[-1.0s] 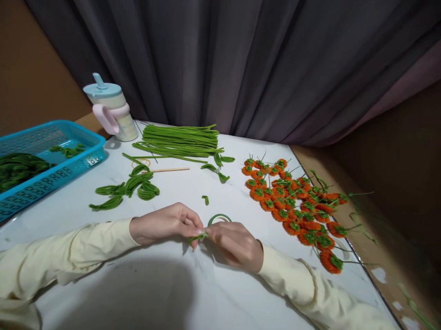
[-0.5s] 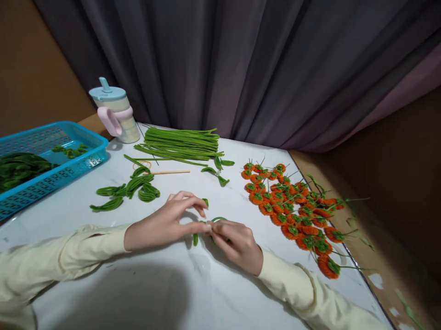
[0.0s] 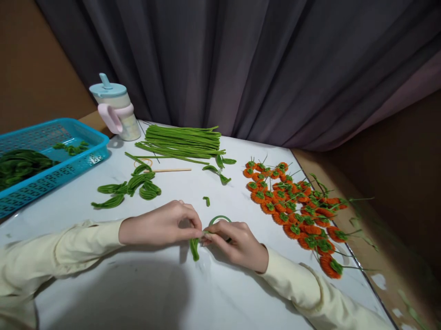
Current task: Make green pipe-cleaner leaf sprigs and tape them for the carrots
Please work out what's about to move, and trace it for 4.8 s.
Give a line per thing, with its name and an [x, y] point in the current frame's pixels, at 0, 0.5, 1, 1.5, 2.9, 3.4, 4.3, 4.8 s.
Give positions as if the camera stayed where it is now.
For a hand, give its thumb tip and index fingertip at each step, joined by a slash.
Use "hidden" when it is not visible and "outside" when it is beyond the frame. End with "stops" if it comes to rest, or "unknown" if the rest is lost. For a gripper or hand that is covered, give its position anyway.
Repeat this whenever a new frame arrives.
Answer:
green floral tape roll: [220, 225] [220, 225] [220, 225] [220, 225] [214, 238] [214, 225] [214, 237] [213, 218]
green pipe-cleaner leaf: [194, 248] [201, 221] [208, 231] [189, 238] [197, 234] [187, 240] [205, 234] [190, 233]
left hand: [202, 234]/[198, 239] [201, 206]/[202, 211] [200, 225]/[200, 237] [206, 233]/[197, 241] [198, 218]/[201, 226] [201, 238]/[197, 238] [203, 216]/[200, 228] [208, 224]/[197, 236]
right hand: [209, 235]/[205, 240] [207, 239]/[209, 248] [206, 239]/[206, 241] [211, 241]/[201, 240] [207, 224]/[207, 231] [210, 239]/[202, 234] [206, 224]/[206, 231] [212, 228]/[207, 231]

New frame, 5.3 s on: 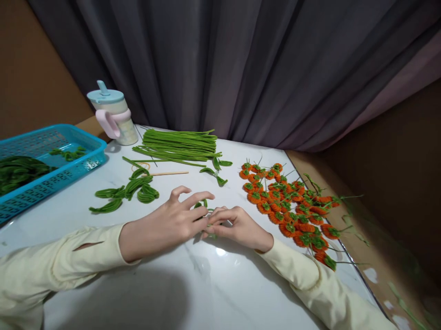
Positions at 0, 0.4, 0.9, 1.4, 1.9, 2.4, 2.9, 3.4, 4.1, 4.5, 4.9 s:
green floral tape roll: [209, 219] [209, 219] [209, 219] [209, 219] [209, 219] [209, 219] [205, 230] [203, 236] [212, 214] [215, 219] [208, 218]
green pipe-cleaner leaf: [198, 207] [191, 235] [207, 234] [195, 241] [182, 243] [202, 212] [199, 238] [187, 231] [194, 220] [198, 214] [197, 214]
left hand: [204, 221]/[206, 227] [208, 219]/[195, 237] [191, 216]/[199, 230] [207, 228]/[201, 229] [196, 228]/[189, 238] [207, 245]/[207, 238] [202, 224]/[198, 241] [204, 215]/[199, 228] [216, 194]/[209, 201] [217, 198]/[209, 207] [216, 199]/[205, 210]
right hand: [205, 230]/[204, 232] [208, 224]/[204, 228] [205, 226]/[203, 230] [212, 226]/[206, 226] [209, 236]/[202, 234] [205, 234]/[203, 243] [210, 238]/[206, 242] [206, 227]/[201, 231] [218, 202]/[211, 201] [219, 205]/[213, 209] [216, 206]/[214, 212]

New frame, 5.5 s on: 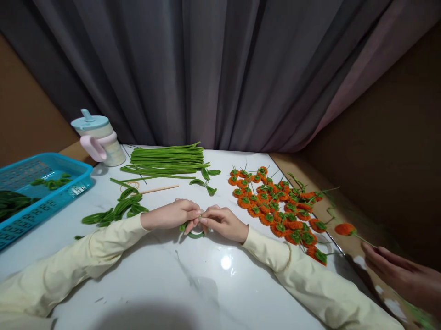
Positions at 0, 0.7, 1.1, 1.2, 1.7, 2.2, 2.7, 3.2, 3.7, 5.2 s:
green floral tape roll: [196, 228] [197, 228] [196, 227] [197, 229] [191, 254] [195, 259] [207, 254] [202, 254] stops
green pipe-cleaner leaf: [184, 227] [182, 229] [182, 244] [181, 250] [173, 268] [174, 261] [145, 231] [187, 217] [194, 214] [206, 214]
left hand: [205, 213]/[195, 226] [208, 221]/[192, 230] [204, 223]/[198, 235] [204, 228]/[202, 240] [206, 244]/[196, 258] [210, 247]/[194, 258] [181, 209]/[165, 228] [194, 196]/[192, 210] [204, 197]/[203, 211] [197, 208]/[192, 218]
right hand: [201, 220]/[200, 226] [201, 227]/[197, 230] [201, 232]/[197, 234] [202, 236]/[198, 238] [206, 255]/[204, 258] [212, 254]/[211, 260] [213, 236]/[198, 234] [207, 219]/[189, 216] [201, 219]/[199, 211] [202, 217]/[204, 213]

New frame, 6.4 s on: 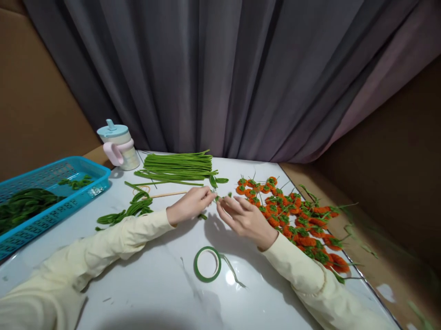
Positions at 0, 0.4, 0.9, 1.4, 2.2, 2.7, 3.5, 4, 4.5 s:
green floral tape roll: [207, 264] [207, 264] [207, 264] [207, 264] [199, 265] [195, 264] [192, 257] [200, 244] [225, 252]
green pipe-cleaner leaf: [218, 199] [214, 183] [211, 182] [233, 206] stops
left hand: [216, 190]/[207, 200] [224, 171]/[220, 177] [228, 170]/[214, 180] [216, 144]/[207, 150] [208, 272]/[215, 256] [202, 258]/[211, 266] [204, 244]/[209, 267] [210, 227]/[215, 245] [236, 233]/[235, 237]
right hand: [227, 212]/[217, 206] [277, 182]/[261, 164] [345, 179]/[325, 153] [361, 182]/[338, 158] [233, 260]/[233, 266] [242, 262]/[239, 262] [237, 261]/[227, 260] [234, 233]/[224, 236] [227, 234]/[221, 243]

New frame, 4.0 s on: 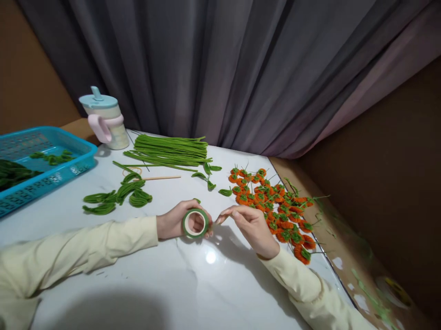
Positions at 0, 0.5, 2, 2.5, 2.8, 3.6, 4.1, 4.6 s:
green floral tape roll: [195, 224] [218, 232] hidden hidden [231, 234] stops
green pipe-cleaner leaf: [131, 177] [131, 177] [128, 175] [135, 170] [152, 194] [195, 194] [196, 204] hidden
left hand: [205, 209]/[209, 225] [230, 215]/[228, 219] [130, 176]/[135, 167] [141, 166]/[148, 165] [165, 188]/[173, 192] [207, 196]/[199, 199] [202, 206]/[204, 199] [200, 208]/[209, 207]
right hand: [230, 213]/[220, 216] [224, 214]/[217, 222] [226, 246]/[206, 248] [213, 238]/[210, 246] [193, 216]/[195, 223] [210, 211]/[208, 215] [212, 208]/[208, 216] [210, 214]/[206, 222]

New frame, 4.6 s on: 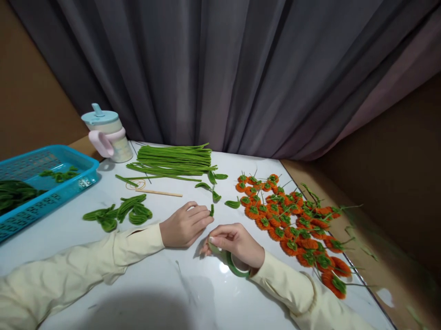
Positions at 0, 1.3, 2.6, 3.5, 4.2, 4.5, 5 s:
green pipe-cleaner leaf: hidden [207, 238] [207, 238] [203, 237] [209, 233] [212, 231] [215, 229]
left hand: [203, 227]/[213, 225] [203, 236]/[212, 235] [207, 232]/[209, 237] [210, 236]/[209, 240] [215, 252]/[215, 225] [207, 225]/[213, 227] [202, 224]/[214, 228]
right hand: [212, 239]/[209, 245] [214, 234]/[216, 232] [212, 239]/[215, 235] [211, 240]/[215, 237] [216, 234]/[218, 231] [218, 232]/[219, 227] [219, 233]/[219, 228]

